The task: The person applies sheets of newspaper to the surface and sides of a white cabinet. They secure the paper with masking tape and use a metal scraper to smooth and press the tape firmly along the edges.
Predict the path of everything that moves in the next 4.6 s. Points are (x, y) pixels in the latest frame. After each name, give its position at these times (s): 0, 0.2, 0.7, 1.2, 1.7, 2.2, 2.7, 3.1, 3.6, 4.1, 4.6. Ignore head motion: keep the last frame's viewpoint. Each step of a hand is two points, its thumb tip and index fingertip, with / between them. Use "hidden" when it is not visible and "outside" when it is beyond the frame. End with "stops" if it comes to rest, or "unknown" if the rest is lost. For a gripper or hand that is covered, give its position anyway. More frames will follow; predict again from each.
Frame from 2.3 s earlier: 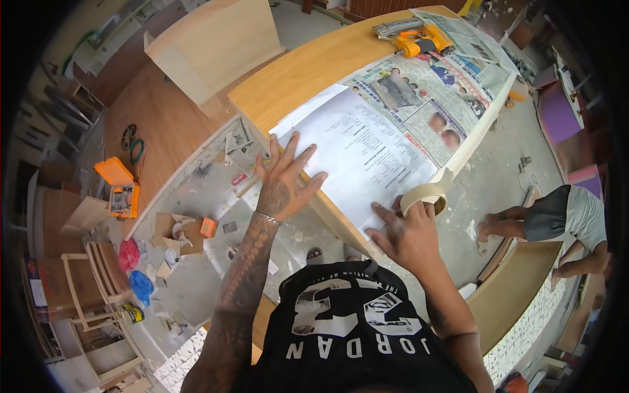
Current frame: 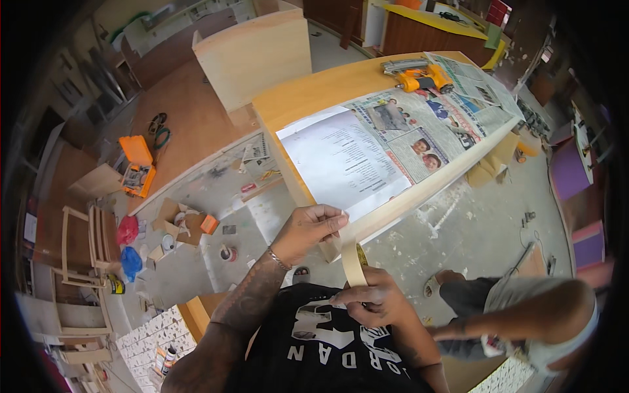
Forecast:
masking tape roll: (355, 265) (348, 261) (360, 277) (357, 271) (359, 269) (357, 273) (358, 273) (354, 273) (352, 268) (353, 275) (355, 277)
left hand: (340, 213)/(347, 215) (311, 196)/(312, 198) (280, 124)/(274, 125) (278, 127)/(274, 127) (275, 128)/(272, 128) (278, 128)/(275, 129) (278, 128)/(274, 129) (277, 127)/(273, 123) (288, 156)/(284, 139) (306, 201)/(315, 181) (327, 111)/(321, 97)
right hand: (352, 298)/(336, 298) (340, 287)/(328, 273) (359, 286)/(351, 282) (356, 276)/(350, 272) (359, 272)/(352, 269) (356, 277)/(350, 272) (355, 278)/(349, 273) (354, 272)/(348, 264) (350, 271)/(345, 257) (351, 279)/(346, 263) (350, 279)/(349, 266)

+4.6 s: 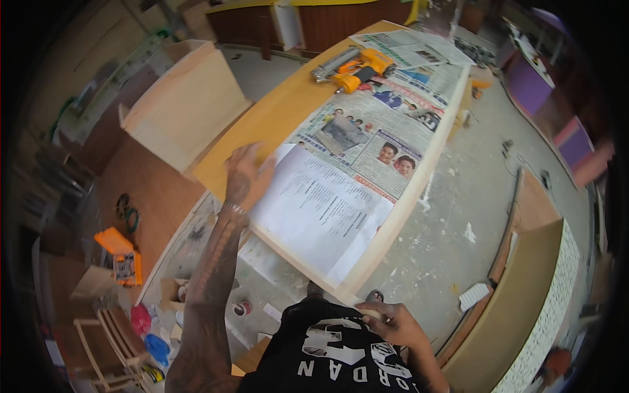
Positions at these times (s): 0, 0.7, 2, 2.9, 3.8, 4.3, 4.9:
masking tape roll: (371, 313) (371, 317) (398, 369) (442, 303) (454, 89) (450, 96) (450, 101)
metal scraper: (341, 134) (345, 194) (272, 185) (272, 192) stops
left hand: (273, 156)/(261, 142) (331, 186)/(341, 178) (255, 177)/(261, 173) (406, 294)/(401, 296) (320, 311)/(322, 315) (326, 297)/(328, 306) (322, 297)/(304, 321)
right hand: (367, 317)/(361, 305) (367, 318)/(368, 306) (389, 367)/(389, 363) (443, 315)/(448, 303) (449, 92)/(453, 88) (449, 97)/(447, 95) (453, 106)/(447, 100)

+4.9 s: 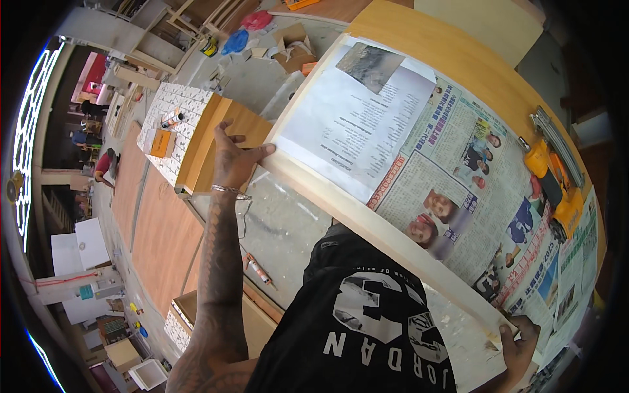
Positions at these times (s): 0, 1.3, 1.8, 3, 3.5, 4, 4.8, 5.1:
masking tape roll: (509, 326) (507, 333) (509, 336) outside (516, 360) hidden (538, 339) (506, 383)
metal scraper: (370, 67) (381, 69) (350, 158) (378, 181) (366, 175) (370, 179) (469, 232) (470, 229)
left hand: (270, 141)/(247, 130) (381, 78)/(353, 39) (344, 154)/(350, 138) (362, 192)/(355, 171) (354, 186)/(343, 169) (360, 192)/(352, 169) (458, 245)/(458, 203) (463, 291)/(460, 305)
right hand: (503, 329)/(512, 321) (506, 326)/(508, 329) (508, 326)/(513, 326) outside (507, 365)/(514, 371) (589, 287)/(572, 246) (537, 342)/(547, 337) (496, 389)/(510, 387)

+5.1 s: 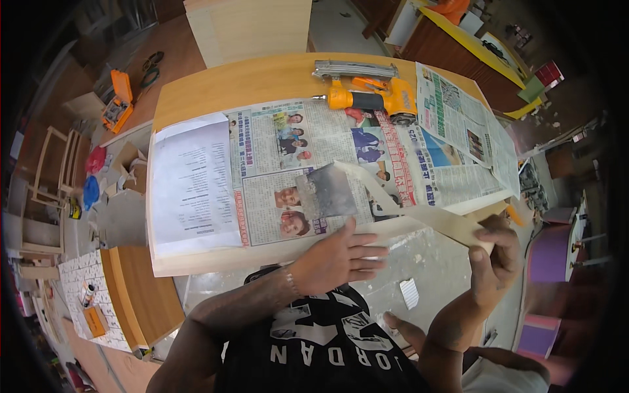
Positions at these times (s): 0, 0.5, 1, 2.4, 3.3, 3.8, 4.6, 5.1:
masking tape roll: (472, 234) (382, 380) (324, 327) hidden (283, 314) (262, 322) (266, 311) (267, 309)
left hand: (362, 229)/(378, 239) (343, 209)/(355, 214) (297, 270)/(306, 262) (287, 329)/(289, 323) (201, 159)/(208, 150) (241, 118)/(240, 117) (244, 126)/(235, 116) (252, 238)/(256, 202)
right hand: (469, 246)/(480, 232) outside (314, 338)/(326, 325) (276, 315)/(315, 288) (270, 306)/(284, 294) (254, 326)/(264, 311) (264, 314)/(263, 305) (264, 312)/(265, 303)

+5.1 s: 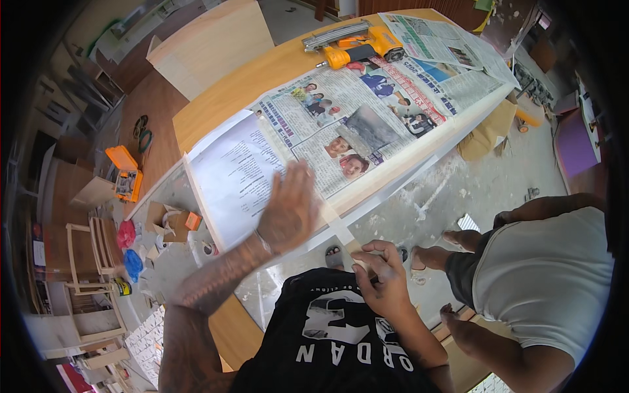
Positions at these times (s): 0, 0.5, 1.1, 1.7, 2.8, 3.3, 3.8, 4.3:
masking tape roll: (360, 259) (360, 261) (361, 259) (360, 243) (463, 181) (400, 239) (391, 224) (462, 230)
metal scraper: (366, 131) (366, 131) (328, 150) (327, 189) (323, 195) (305, 165) (307, 171) (307, 171)
left hand: (318, 204)/(308, 168) (292, 126)/(272, 106) (326, 137)/(322, 122) (321, 194)/(311, 176) (321, 192)/(317, 166) (345, 193)/(346, 176) (361, 230)/(353, 226) (290, 187)/(295, 182)
right hand: (358, 266)/(357, 254) (357, 264)/(356, 249) (356, 265)/(357, 248) (348, 260)/(353, 247) (491, 175)/(488, 164) (397, 260)/(402, 247) (379, 233)/(380, 215) (477, 211)/(473, 214)

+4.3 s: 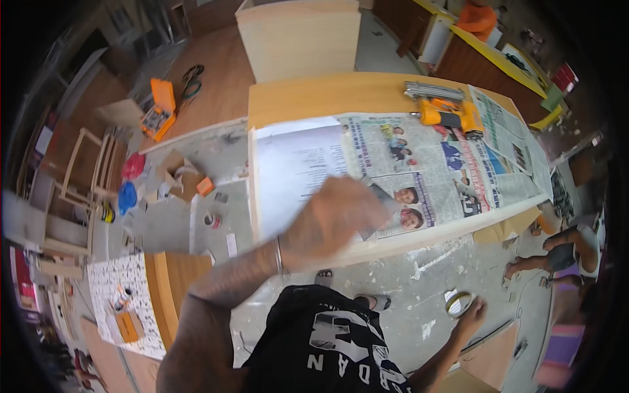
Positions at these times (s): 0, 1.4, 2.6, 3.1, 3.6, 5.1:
masking tape roll: (459, 304) (380, 357) (430, 323) (461, 290) hidden hidden
metal scraper: (379, 204) (379, 204) (379, 204) (379, 204) (386, 194) (512, 182)
newspaper sheet with green headline: (511, 142) (511, 142) (511, 142) (511, 142) (511, 142) (517, 154)
left hand: (372, 221)/(378, 219) (332, 99)/(329, 70) (450, 281)/(451, 260) (476, 285)/(476, 271) (386, 192)/(342, 186) (521, 161)/(509, 161)
right hand: (478, 293)/(473, 294) (397, 347)/(394, 347) (440, 314)/(437, 314) (464, 281)/(465, 270) (483, 315)/(482, 313) (547, 161)/(541, 158)

